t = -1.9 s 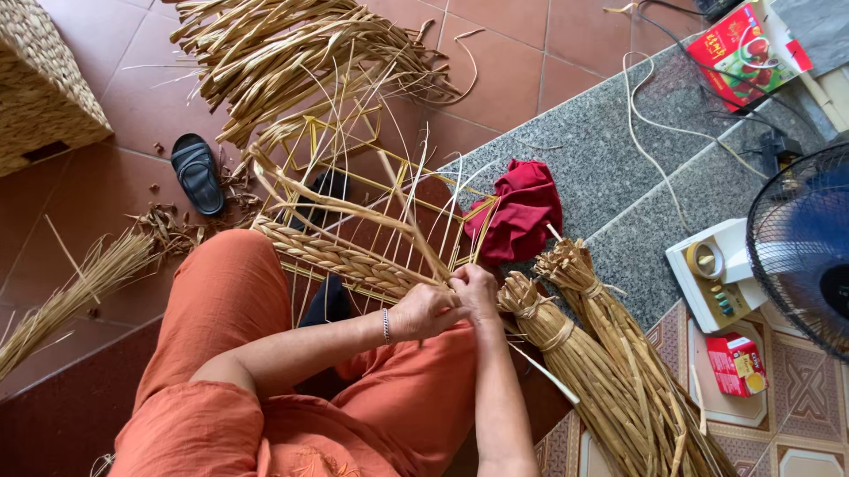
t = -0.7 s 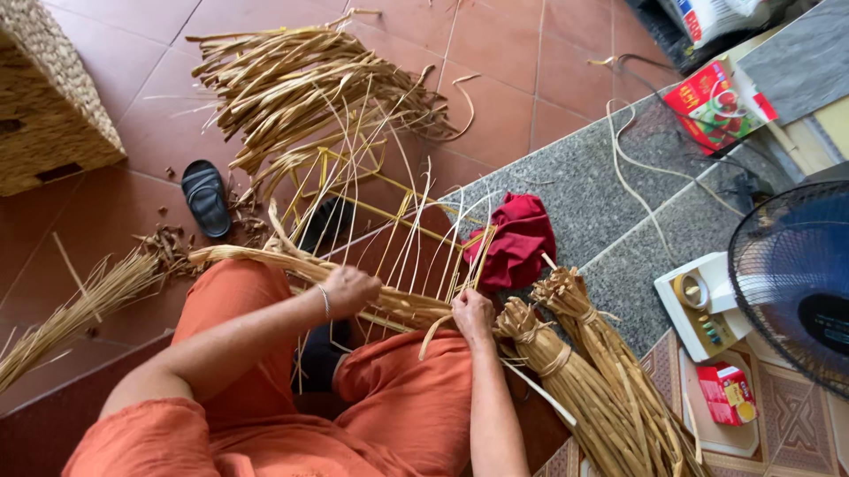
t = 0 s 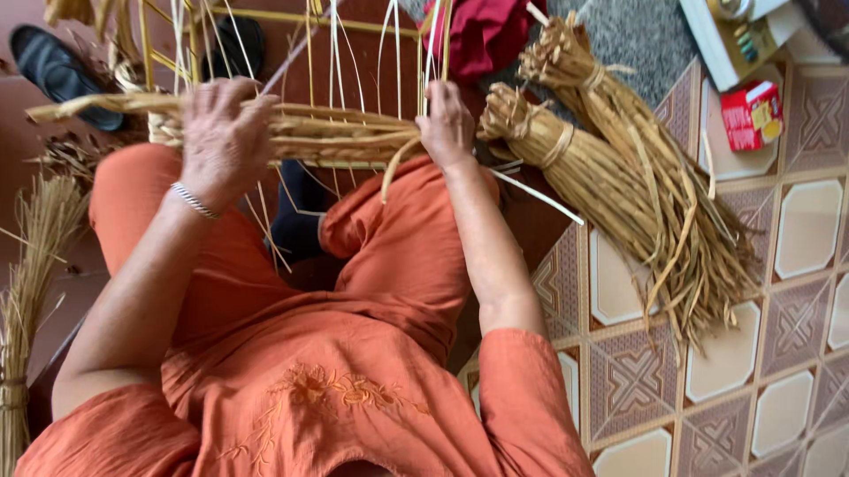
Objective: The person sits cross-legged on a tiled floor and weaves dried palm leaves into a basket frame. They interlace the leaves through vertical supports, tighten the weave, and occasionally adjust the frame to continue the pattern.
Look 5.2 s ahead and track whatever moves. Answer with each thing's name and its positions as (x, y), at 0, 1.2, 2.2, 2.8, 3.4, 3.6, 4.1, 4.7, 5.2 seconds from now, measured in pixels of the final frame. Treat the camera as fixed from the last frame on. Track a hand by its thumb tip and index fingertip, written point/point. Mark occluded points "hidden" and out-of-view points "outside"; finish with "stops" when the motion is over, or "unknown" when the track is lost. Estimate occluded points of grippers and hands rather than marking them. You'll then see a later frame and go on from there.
yellow wire basket frame with partly woven side: (299, 93) (278, 118) (267, 121) (263, 131) (295, 143) (292, 142) (315, 147) (327, 153) (333, 149)
dried palm leaf weaving strands: (232, 109) (246, 92) (260, 153) (277, 103) (231, 160) (241, 162) (275, 197) (299, 163) (290, 167)
left hand: (275, 129)/(276, 108) (170, 114)/(149, 85) (356, 167)/(346, 170) (350, 128)/(346, 128) (369, 126)/(371, 67) (356, 173)/(354, 144) (357, 204)/(356, 196) (222, 169)/(169, 174) (275, 201)/(257, 158)
right hand: (422, 106)/(426, 90) (394, 136)/(394, 131) (392, 140)/(389, 140) (384, 146)/(380, 139) (395, 161)/(393, 161) (393, 155)/(397, 158) (417, 148)/(427, 155) (429, 145)/(445, 136) (432, 140)/(426, 144)

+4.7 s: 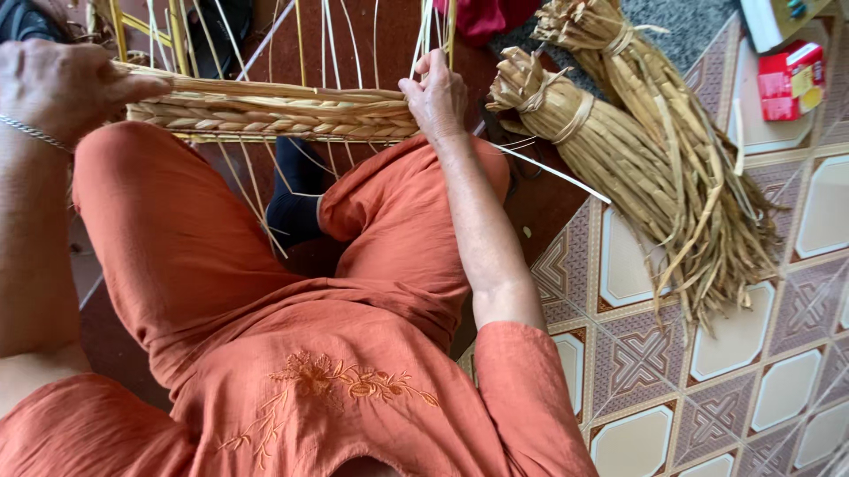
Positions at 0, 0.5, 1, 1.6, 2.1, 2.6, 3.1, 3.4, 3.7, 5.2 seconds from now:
yellow wire basket frame with partly woven side: (285, 80) (290, 75) (283, 70) (268, 70) (267, 79) (262, 70) (260, 84) (264, 83) (274, 83) (285, 81)
dried palm leaf weaving strands: (252, 90) (234, 89) (201, 87) (199, 99) (191, 41) outside (278, 37) (249, 30) (287, 66) (250, 101)
left hand: (164, 95)/(103, 99) (217, 128)/(190, 74) (282, 113)/(255, 108) (123, 131)/(83, 130) (52, 76)/outside (365, 74)/(356, 66) (302, 56)/(336, 68) (296, 40)/(308, 38) (309, 100)/(308, 23) (252, 160)/(243, 134)
right hand: (403, 74)/(420, 62) (405, 66)/(398, 69) (387, 103)/(380, 80) (371, 122)/(371, 92) (374, 100)/(379, 87) (379, 91)/(383, 82) (374, 86)/(374, 81) (372, 87)/(378, 87) (375, 96)/(372, 96) (438, 100)/(450, 77)

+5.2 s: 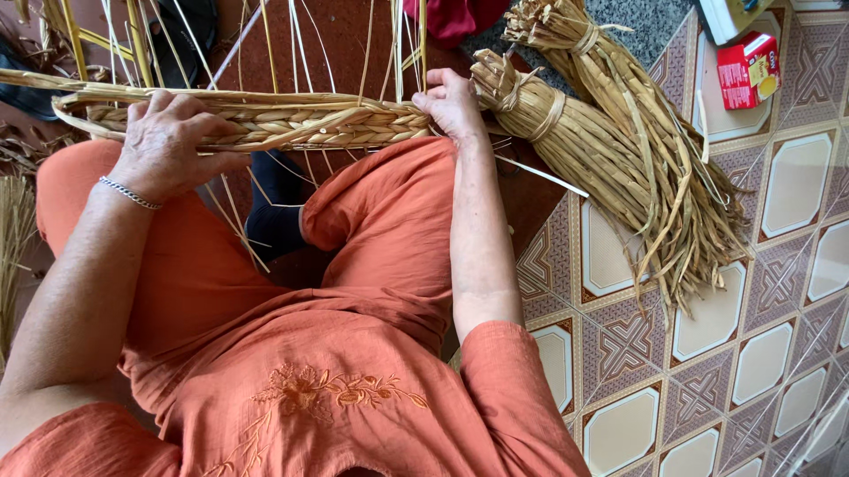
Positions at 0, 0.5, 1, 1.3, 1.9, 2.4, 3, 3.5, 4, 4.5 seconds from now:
yellow wire basket frame with partly woven side: (265, 82) (267, 82) (266, 82) (274, 84) (266, 74) (268, 89) (270, 87) (270, 89) (286, 65) (258, 28)
dried palm leaf weaving strands: (232, 103) (234, 104) (199, 101) (203, 85) (311, 22) (269, 51) (196, 110) (218, 136) (210, 119) (189, 96)
left hand: (237, 162)/(226, 137) (228, 149)/(226, 137) (206, 129)/(204, 122) (183, 59)/(200, 62) (343, 74)/(331, 60) (339, 113)/(329, 108) (296, 116)/(293, 80) (258, 155)/(246, 134) (307, 177)/(284, 131) (262, 120)/(264, 105)
right hand: (417, 96)/(428, 73) (422, 80)/(437, 45) (355, 108)/(343, 77) (359, 90)/(354, 88) (363, 80)/(361, 70) (351, 78)/(355, 78) (340, 88)/(345, 89) (348, 75)/(357, 79) (359, 79)/(343, 75) (353, 92)/(332, 66)

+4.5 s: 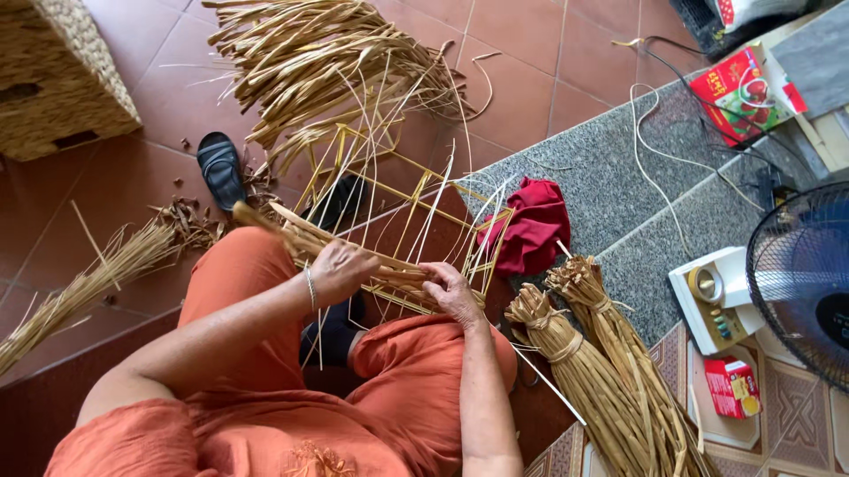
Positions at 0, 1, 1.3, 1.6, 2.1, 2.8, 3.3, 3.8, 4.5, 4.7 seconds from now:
yellow wire basket frame with partly woven side: (391, 232) (371, 246) (365, 257) (359, 262) (353, 259) stops
dried palm leaf weaving strands: (332, 245) (410, 211) (404, 230) (382, 227) (348, 241) (270, 276) (300, 241) (292, 227) (292, 228) (310, 232)
left hand: (362, 276)/(367, 269) (402, 278)/(400, 262) (401, 277)/(389, 268) (394, 235)/(396, 227) (382, 264)/(388, 234) (321, 291)/(326, 282) (268, 237)/(237, 222) (314, 291)/(315, 266) (296, 264)/(293, 256) (322, 231)/(323, 225)
right hand: (424, 286)/(420, 266) (412, 272)/(415, 266) (405, 275)/(404, 269) (400, 277)/(402, 269) (389, 277)/(385, 276) (394, 262)/(395, 267) (393, 265)/(397, 252) (380, 263)/(381, 255) (377, 293)/(373, 272) (373, 275)/(373, 270)

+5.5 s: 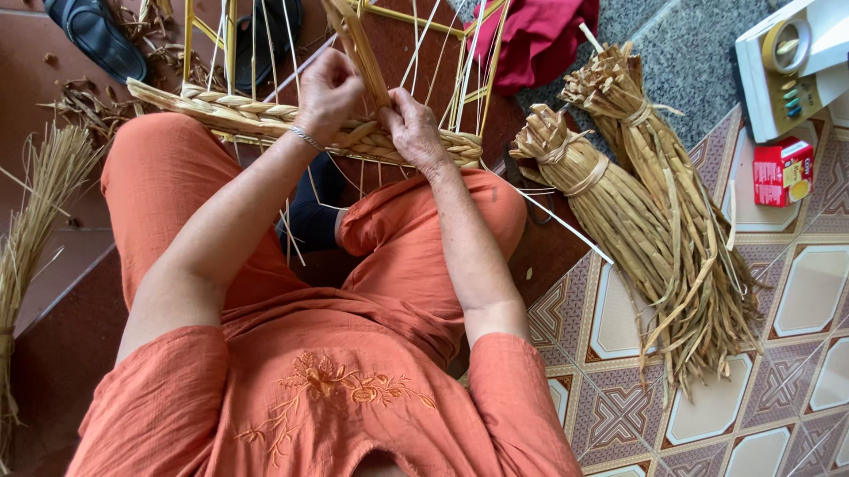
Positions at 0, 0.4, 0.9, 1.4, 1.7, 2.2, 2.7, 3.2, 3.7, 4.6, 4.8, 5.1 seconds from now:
yellow wire basket frame with partly woven side: (334, 95) (341, 97) (344, 95) (345, 55) (349, 53) (338, 48) (334, 56) (334, 57) (326, 59) (334, 81) (337, 96) (338, 107)
dried palm leaf weaving strands: (356, 46) (272, 61) (252, 74) (255, 93) (263, 95) (282, 93) (283, 98) (286, 113) (257, 102) (252, 108) (246, 95) (331, 62)
left hand: (364, 71)/(355, 70) (338, 87)/(365, 112) (325, 125)/(325, 120) (339, 113)/(338, 103) (335, 110)/(339, 93) (246, 69)/(219, 73) (238, 86)/(225, 82) (224, 90)/(214, 102) (173, 87)/(147, 97) (262, 122)/(227, 108) (196, 93)/(176, 83) (261, 100)/(270, 99)
right hand: (380, 106)/(378, 100) (373, 105)/(376, 101) (381, 91)/(378, 96) (355, 48)/(354, 39) (472, 25)/(458, 22) (370, 81)/(373, 74) (372, 73)/(377, 76) (371, 82)/(374, 78) (367, 81)/(377, 73) (376, 108)/(359, 87) (364, 128)/(355, 103) (357, 99)/(353, 85)

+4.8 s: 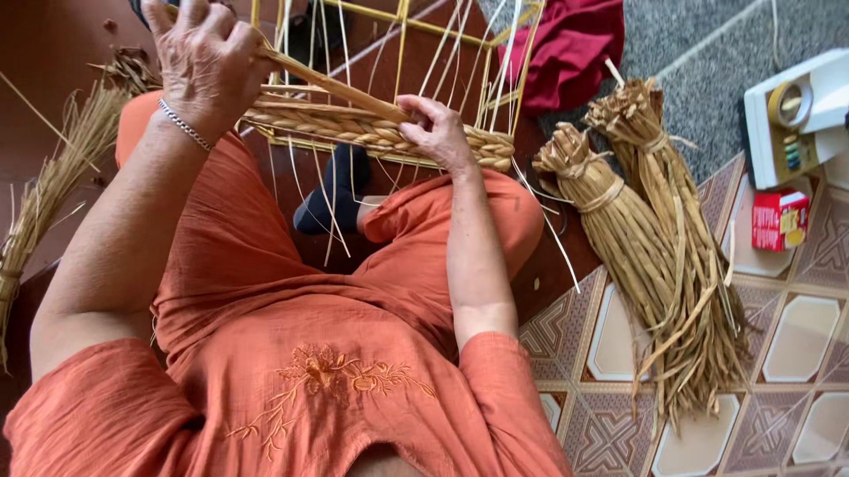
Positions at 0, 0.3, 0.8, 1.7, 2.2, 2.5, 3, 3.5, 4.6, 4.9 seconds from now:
dried palm leaf weaving strands: (305, 74) (386, 57) (394, 26) (319, 88) (275, 103) (277, 71) (274, 78) (273, 18) (251, 49) (284, 73)
left hand: (263, 64)/(248, 52) (322, 79)/(331, 79) (378, 84)/(377, 43) (322, 79)/(316, 72) (262, 59)/(279, 94) (177, 15)/(153, 8) (312, 125)/(302, 112) (325, 95)/(336, 95) (364, 77)/(367, 71) (343, 49)/outside
right hand: (405, 123)/(400, 100) (404, 95)/(403, 82) (394, 75)/(401, 59) (396, 93)/(401, 89) (391, 87)/(400, 88) (385, 89)/(399, 73) (386, 106)/(375, 84) (373, 94)/(377, 88) (372, 102)/(370, 102) (361, 107)/(364, 102)

